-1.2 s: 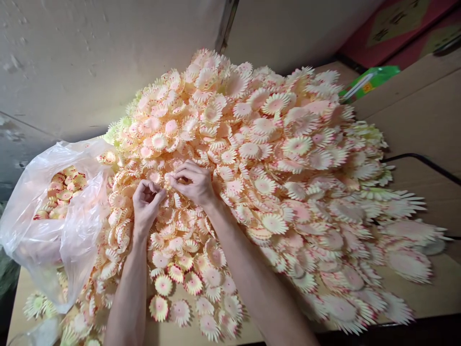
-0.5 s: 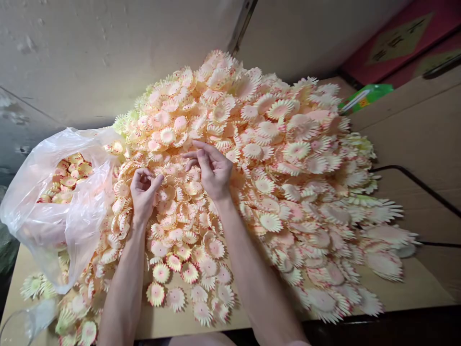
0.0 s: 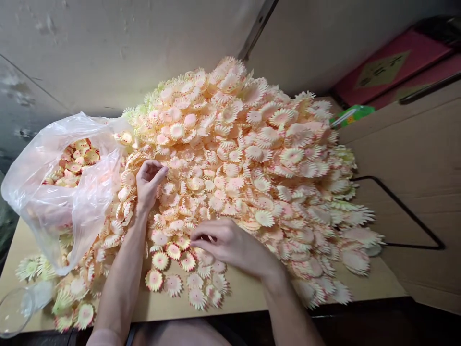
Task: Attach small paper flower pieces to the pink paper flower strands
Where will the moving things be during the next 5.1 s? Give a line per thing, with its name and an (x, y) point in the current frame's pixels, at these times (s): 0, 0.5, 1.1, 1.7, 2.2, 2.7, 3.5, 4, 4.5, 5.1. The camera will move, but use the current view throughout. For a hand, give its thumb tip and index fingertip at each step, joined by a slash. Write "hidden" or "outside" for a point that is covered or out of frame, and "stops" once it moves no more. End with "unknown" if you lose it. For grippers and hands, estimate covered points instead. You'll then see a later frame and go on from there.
small stack of red-tipped paper flower pieces: hidden hidden hidden hidden hidden (183, 180) (168, 172) (167, 171) (170, 171) (173, 172)
left hand: (168, 169)/(160, 169) (169, 169)/(162, 170) (169, 170)/(163, 170) (171, 172)/(164, 173) (172, 175)/(168, 174) (183, 189)/(183, 171) (170, 173)/(169, 165) (168, 173)/(164, 164) (171, 175)/(163, 163) (174, 177)/(168, 166)
right hand: (192, 242)/(191, 245) (237, 240)/(226, 232) (239, 234)/(231, 228) (195, 241)/(193, 239) (206, 212)/(209, 217) (190, 178)/(195, 178) (197, 188)/(195, 182) unknown

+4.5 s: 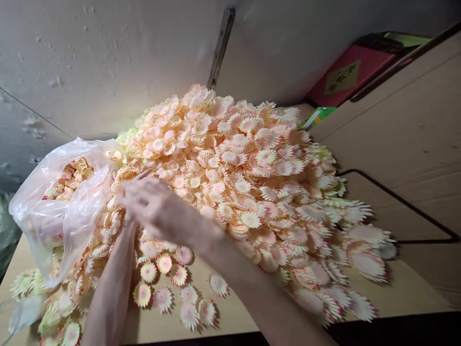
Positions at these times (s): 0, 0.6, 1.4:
right hand: (139, 215)/(112, 205) (161, 193)/(156, 177) (169, 188)/(158, 173)

